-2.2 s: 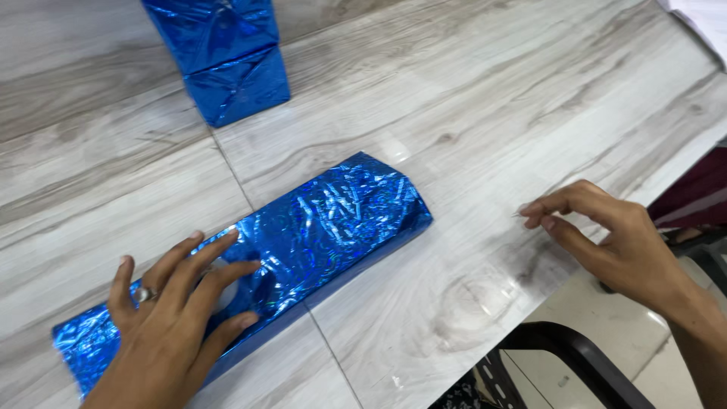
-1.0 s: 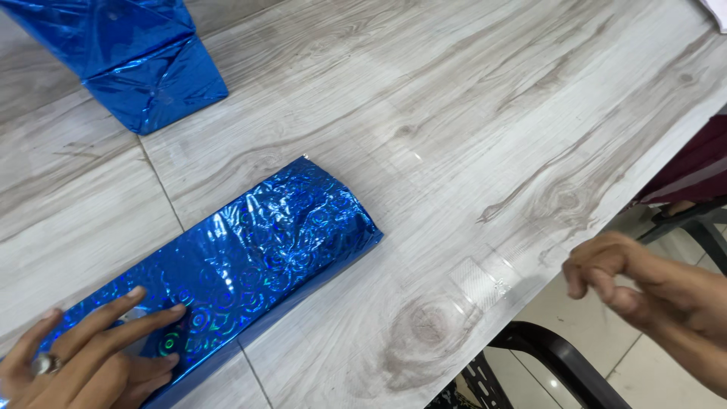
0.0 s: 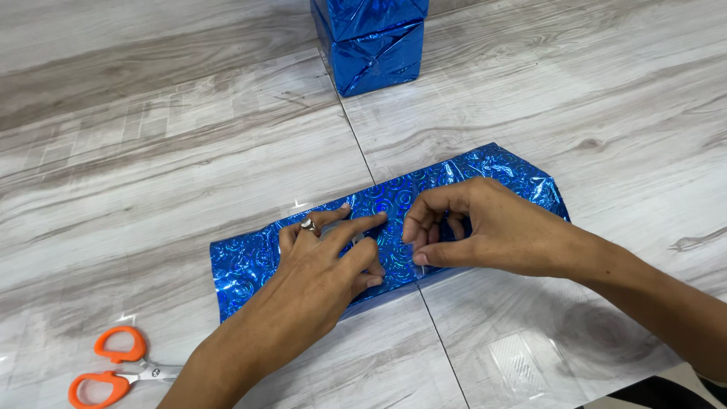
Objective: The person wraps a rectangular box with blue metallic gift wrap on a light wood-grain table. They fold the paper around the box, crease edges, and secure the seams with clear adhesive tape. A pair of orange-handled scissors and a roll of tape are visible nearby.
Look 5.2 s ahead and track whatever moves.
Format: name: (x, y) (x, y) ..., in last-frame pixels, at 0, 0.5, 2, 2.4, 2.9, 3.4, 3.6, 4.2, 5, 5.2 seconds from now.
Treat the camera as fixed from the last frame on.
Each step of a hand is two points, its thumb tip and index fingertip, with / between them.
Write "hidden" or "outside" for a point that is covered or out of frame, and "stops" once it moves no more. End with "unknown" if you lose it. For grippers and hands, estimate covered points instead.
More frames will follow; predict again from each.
long box in blue metallic wrap: (392, 233) (392, 233) (392, 233) (392, 233) (392, 233) (392, 233) (392, 233) (386, 243) (357, 210) (361, 219)
roll of clear tape: hidden hidden (272, 244) (148, 398) (131, 330) (116, 269) (111, 276) (95, 298) stops
small strip of clear tape: (418, 268) (403, 248) (410, 269) (410, 269) (410, 269) (410, 269) (410, 269) (395, 279) (393, 272) (360, 256)
left hand: (372, 284)/(368, 276) (377, 283)/(370, 271) (197, 208)/(219, 226) (58, 340)/(64, 333) (128, 266)/(115, 262) (198, 319)/(172, 303) (185, 322)/(175, 304) (299, 321)/(276, 254) (277, 206)/(288, 185) (263, 199)/(281, 194)
right hand: (412, 266)/(405, 244) (407, 261)/(392, 207) (469, 258)/(464, 227) (504, 255)/(498, 221) (522, 270)/(509, 240) (509, 267)/(505, 235) (500, 297)/(502, 209) (471, 316)/(413, 178) (449, 336)/(477, 184) (505, 280)/(516, 180)

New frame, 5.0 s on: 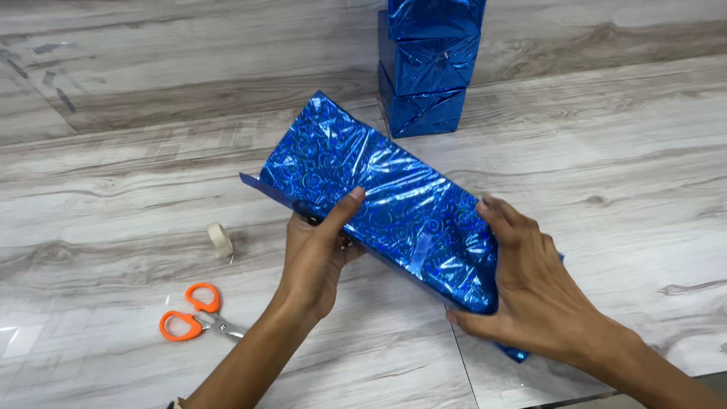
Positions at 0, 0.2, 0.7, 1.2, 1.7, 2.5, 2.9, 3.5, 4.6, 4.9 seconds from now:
long box in blue metallic wrap: (398, 216) (397, 229) (424, 242) (454, 241) (525, 231) (526, 195) (522, 188) (512, 199) (525, 193) (520, 195)
small strip of clear tape: (423, 248) (397, 245) hidden hidden hidden hidden hidden hidden hidden hidden
left hand: (356, 192)/(359, 187) (340, 194)/(346, 198) (341, 180)/(361, 198) (382, 179)/(382, 206) (447, 256)/(440, 187) (488, 138)/(459, 112) (511, 127)/(452, 86) (497, 109)/(472, 77) (558, 167)/(546, 126) (550, 132)/(536, 125)
right hand: (457, 318)/(486, 203) (504, 281)/(521, 214) (546, 326)/(557, 174) (486, 323)/(603, 217) (571, 232)/(700, 156) (573, 130)/(602, 79) (583, 87)/(625, 28) (560, 137)/(582, 80) (624, 95)/(658, 41) (567, 127)/(628, 48)

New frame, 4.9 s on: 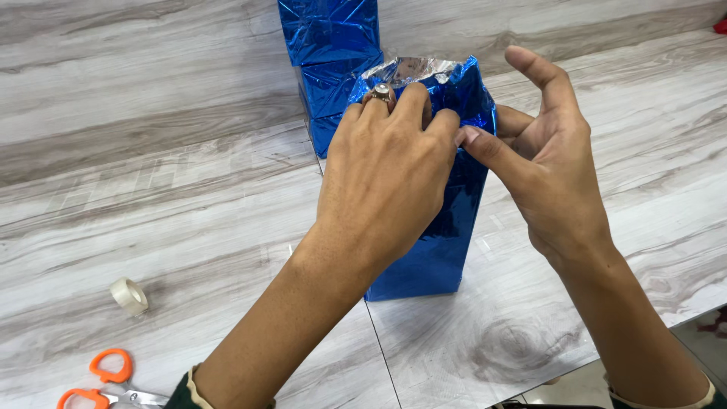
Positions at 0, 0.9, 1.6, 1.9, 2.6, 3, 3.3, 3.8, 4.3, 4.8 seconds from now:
long box in blue metallic wrap: (437, 199) (414, 199) (422, 199) (424, 196) (420, 202) (420, 200) (417, 200) (419, 203) (429, 206) (471, 219)
left hand: (451, 137)/(440, 132) (405, 95)/(404, 96) (443, 172)/(447, 129) (416, 127)/(398, 60) (380, 120)/(378, 172) (304, 21)/outside (363, 141)/(371, 174) (369, 43)/(355, 4) (402, 220)/(405, 162) (481, 168)/(471, 169)
right hand: (466, 131)/(508, 56) (450, 150)/(532, 31) (455, 162)/(538, 37) (470, 164)/(547, 22) (393, 219)/(403, 154) (386, 225)/(393, 162) (379, 225)/(386, 158) (386, 222)/(393, 160) (455, 186)/(459, 128) (478, 223)/(578, 142)

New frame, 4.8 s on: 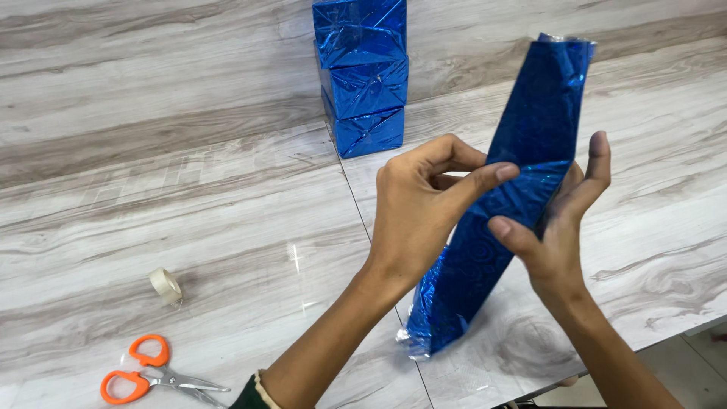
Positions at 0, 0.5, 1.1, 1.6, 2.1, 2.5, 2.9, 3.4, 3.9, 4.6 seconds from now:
long box in blue metallic wrap: (494, 222) (485, 281) (475, 296) (472, 292) (478, 297) (478, 296) (475, 299) stops
small strip of clear tape: hidden (488, 249) (469, 247) (454, 246) hidden hidden hidden hidden hidden hidden
left hand: (507, 173)/(497, 173) (468, 247)/(425, 182) (443, 253)/(442, 232) (443, 252)/(442, 236) (456, 249)/(455, 243) (459, 254)/(449, 238) (456, 258)/(451, 248) (455, 259)/(451, 254) (456, 257)/(455, 252) (453, 254)/(454, 241)
right hand: (501, 226)/(599, 147) (495, 203)/(460, 191) (452, 223)/(435, 204) (468, 199)/(431, 205) (465, 200)/(431, 205) (463, 198)/(427, 200) (462, 200)/(428, 205) stops

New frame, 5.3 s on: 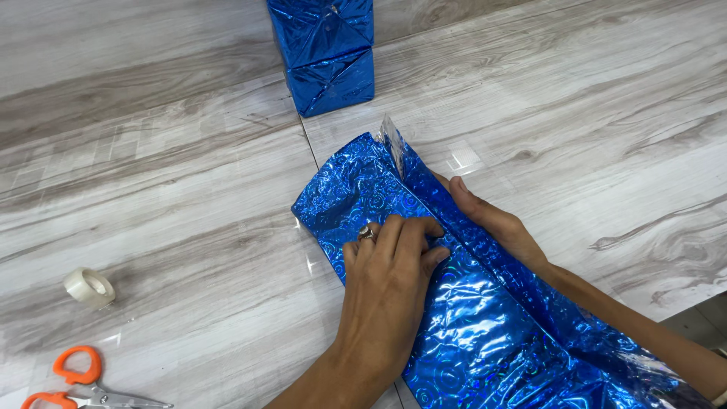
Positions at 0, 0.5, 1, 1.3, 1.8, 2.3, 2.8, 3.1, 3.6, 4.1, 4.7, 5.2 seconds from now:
long box in blue metallic wrap: (468, 301) (469, 302) (464, 301) (467, 297) (430, 293) (422, 298) (398, 290) (398, 291) (391, 294) stops
small strip of clear tape: hidden hidden hidden hidden hidden hidden (374, 249) (373, 245) (370, 248) (370, 247) (403, 262) hidden
left hand: (445, 252)/(438, 234) (443, 249)/(437, 236) (439, 250)/(440, 244) (441, 248)/(435, 238) (410, 232)/(396, 229) (404, 233)/(396, 214) (351, 231)/(354, 211) (352, 231)/(358, 202) (353, 236)/(358, 194) (354, 235)/(360, 195) (353, 234)/(360, 195) (348, 242)/(335, 206)
right hand: (452, 178)/(402, 183) (446, 177)/(394, 182) (452, 181)/(410, 183) (456, 190)/(410, 180) (402, 223)/(371, 173) (423, 259)/(391, 204) (383, 236)/(374, 227) (382, 231)/(374, 218) (373, 229)/(367, 218) (374, 236)/(369, 225) (424, 247)/(410, 234) (409, 235)/(385, 174)

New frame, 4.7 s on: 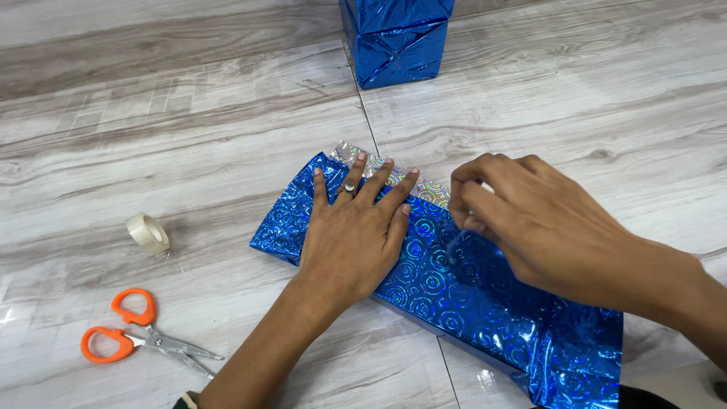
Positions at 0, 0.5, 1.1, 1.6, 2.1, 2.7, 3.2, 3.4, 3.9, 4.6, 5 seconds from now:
long box in blue metallic wrap: (437, 267) (437, 271) (440, 273) (431, 270) (430, 280) (431, 281) (435, 285) (434, 287) (434, 292) (441, 287) (441, 289)
small strip of clear tape: (457, 242) hidden hidden hidden (481, 119) (464, 172) (450, 214) (453, 241) (429, 238) (426, 235) (425, 234)
left hand: (406, 210)/(414, 173) (401, 217)/(390, 181) (412, 210)/(388, 187) (419, 208)/(408, 204) (416, 219)/(400, 215) (435, 296)/(412, 221) (441, 373)/(405, 224) (445, 374)/(408, 222) (451, 369)/(409, 227) (451, 359)/(421, 229) (448, 361)/(413, 253)
right hand: (480, 230)/(467, 215) (461, 217)/(443, 154) (472, 216)/(449, 156) (484, 219)/(439, 172) (467, 228)/(497, 134) (462, 240)/(467, 168) (494, 220)/(467, 202) (472, 198)/(463, 220) (436, 238)/(451, 227) (431, 234)/(438, 204) (432, 229)/(426, 215)

